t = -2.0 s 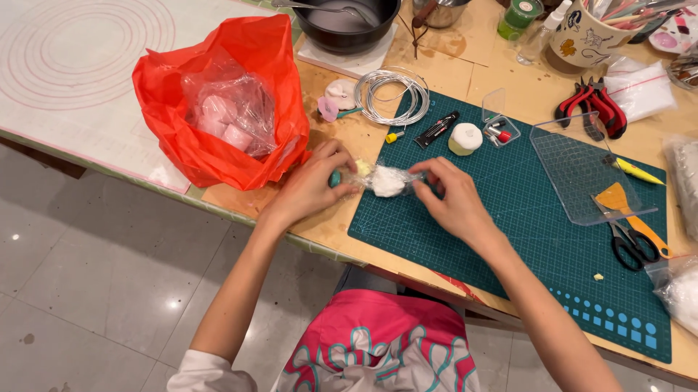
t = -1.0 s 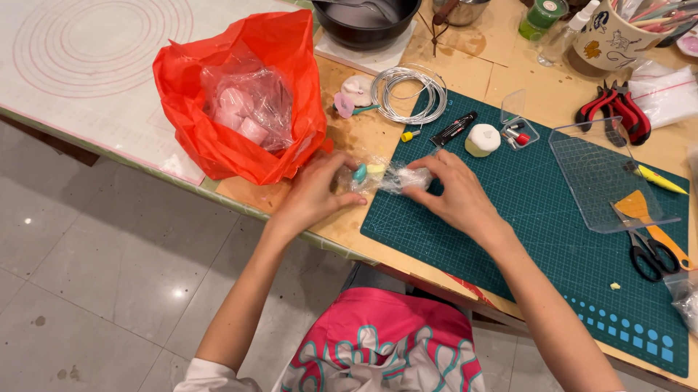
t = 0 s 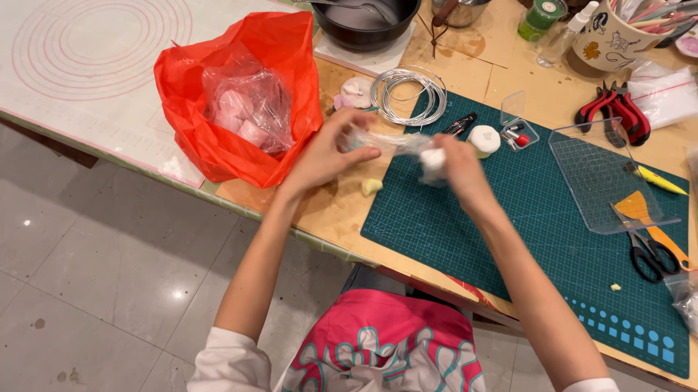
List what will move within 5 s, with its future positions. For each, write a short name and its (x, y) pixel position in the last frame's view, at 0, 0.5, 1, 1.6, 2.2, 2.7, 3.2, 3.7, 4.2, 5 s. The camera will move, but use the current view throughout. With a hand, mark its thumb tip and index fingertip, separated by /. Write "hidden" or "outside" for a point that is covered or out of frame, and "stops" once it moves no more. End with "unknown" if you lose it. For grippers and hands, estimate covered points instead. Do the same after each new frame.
clear plastic wrap with teal clay inside: (398, 145) (444, 186) (470, 224) (470, 224) (470, 224) (470, 214) (481, 213) (488, 221) (480, 220) (470, 225)
pale yellow clay lump: (371, 186) (370, 170) (399, 178) (461, 225) (459, 206) (452, 199) (457, 194) (465, 193) (460, 185) (449, 179)
white clay lump: (433, 162) (493, 198) (520, 231) (519, 234) (518, 236) (519, 250) (521, 265) (522, 280) stops
left hand: (375, 158)/(370, 125) (371, 176)/(372, 171) (394, 170)/(393, 180) (455, 221)/(450, 227) (451, 197)/(464, 187) (464, 209)/(460, 193) (452, 218)/(459, 208) (466, 223)/(458, 215) (455, 225)/(447, 211) (421, 216)/(439, 200)
right hand: (440, 137)/(428, 151) (503, 162)/(485, 181) (488, 222)/(512, 206) (464, 244)/(466, 233) (512, 236)/(517, 218) (485, 213)/(487, 215) (491, 207)/(489, 210) (496, 201)/(496, 205) (473, 228)/(494, 204) (474, 244)/(480, 199)

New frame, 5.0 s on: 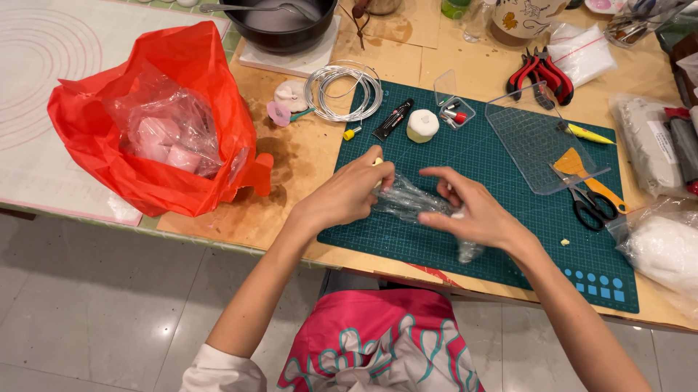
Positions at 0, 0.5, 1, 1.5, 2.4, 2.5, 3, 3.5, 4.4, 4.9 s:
clear plastic wrap with teal clay inside: (412, 204) (416, 199) (413, 203) (405, 213) (418, 206) (416, 211) (410, 209) (426, 203) (418, 201) (421, 183)
pale yellow clay lump: (378, 163) (376, 184) (374, 182) (378, 158) (413, 186) (417, 189) (431, 191) (467, 161) (432, 187) (413, 171)
white clay lump: (468, 250) (460, 236) (451, 238) (455, 243) (451, 239) (462, 248) (446, 233) (449, 217) (441, 230) (425, 205)
left hand: (369, 203)/(382, 185) (399, 210)/(388, 186) (393, 187)/(395, 186) (396, 171)/(391, 154) (399, 184)/(400, 185) (403, 184)/(404, 185) (419, 186)/(410, 162) (409, 194)/(420, 145) (405, 169)/(405, 161) (430, 184)/(425, 157)
right hand: (422, 221)/(421, 177) (435, 185)/(438, 200) (435, 179)/(435, 198) (424, 191)/(424, 200) (424, 193)/(431, 180) (416, 207)/(410, 193) (433, 194)/(425, 184) (453, 169)/(447, 156) (426, 190)/(420, 183) (424, 181)/(421, 159)

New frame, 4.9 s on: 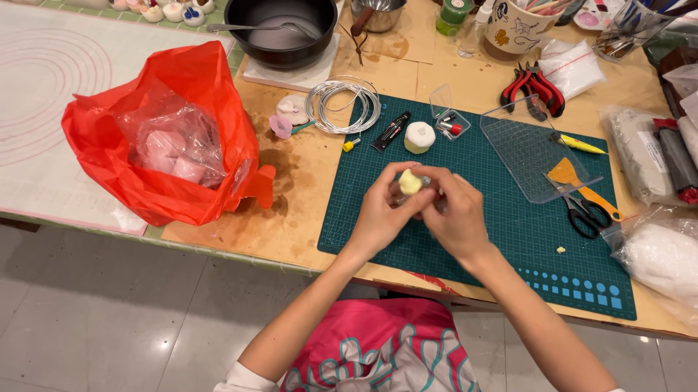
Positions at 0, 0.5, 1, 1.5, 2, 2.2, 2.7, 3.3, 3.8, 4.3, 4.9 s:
clear plastic wrap with teal clay inside: (418, 193) (396, 196) (400, 194) (399, 192) (396, 198) (390, 198) (377, 186) (377, 191) (363, 162) (399, 171) (392, 184)
pale yellow clay lump: (410, 182) (371, 170) (371, 176) (357, 180) (352, 183) (363, 181) (344, 171) (352, 171) (294, 146) (319, 164) (349, 187)
white clay lump: (422, 214) (407, 192) (415, 195) (397, 194) (392, 199) (388, 200) (376, 189) (377, 198) (341, 171) (370, 174) (377, 178)
left hand: (427, 194)/(422, 168) (387, 170)/(385, 161) (391, 185)/(387, 180) (381, 178)/(374, 192) (375, 180)/(366, 191) (374, 187)/(379, 169) (369, 176)/(364, 177) (378, 178)/(377, 176) (316, 138)/(314, 144) (369, 207)/(354, 200) (371, 193)/(373, 167)
right hand: (421, 192)/(418, 170) (414, 218)/(434, 187) (438, 201)/(433, 216) (432, 218)/(431, 192) (424, 205)/(425, 210) (412, 201)/(420, 203) (395, 190)/(392, 186) (390, 187)/(390, 186) (416, 166)/(418, 176) (449, 170)/(459, 157) (391, 189)/(394, 183)

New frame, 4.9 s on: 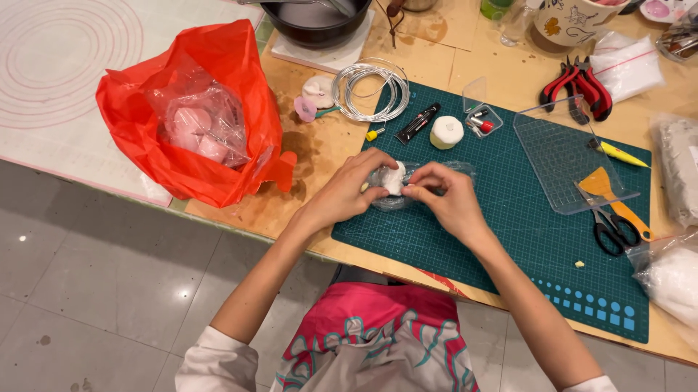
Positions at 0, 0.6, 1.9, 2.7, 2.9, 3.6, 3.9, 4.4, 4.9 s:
left hand: (386, 194)/(391, 168) (390, 175)/(382, 163) (382, 161)/(375, 160) (391, 222)/(402, 173) (388, 205)/(401, 171) (384, 198)/(377, 187) (388, 201)/(388, 171) (386, 199)/(395, 168) (392, 204)/(397, 181)
right hand: (407, 190)/(412, 184) (400, 187)/(402, 181) (380, 206)/(391, 176) (395, 190)/(400, 191) (396, 203)/(400, 190) (399, 204)/(398, 176) (398, 198)/(399, 183) (395, 196)/(402, 176) (397, 193)/(400, 200)

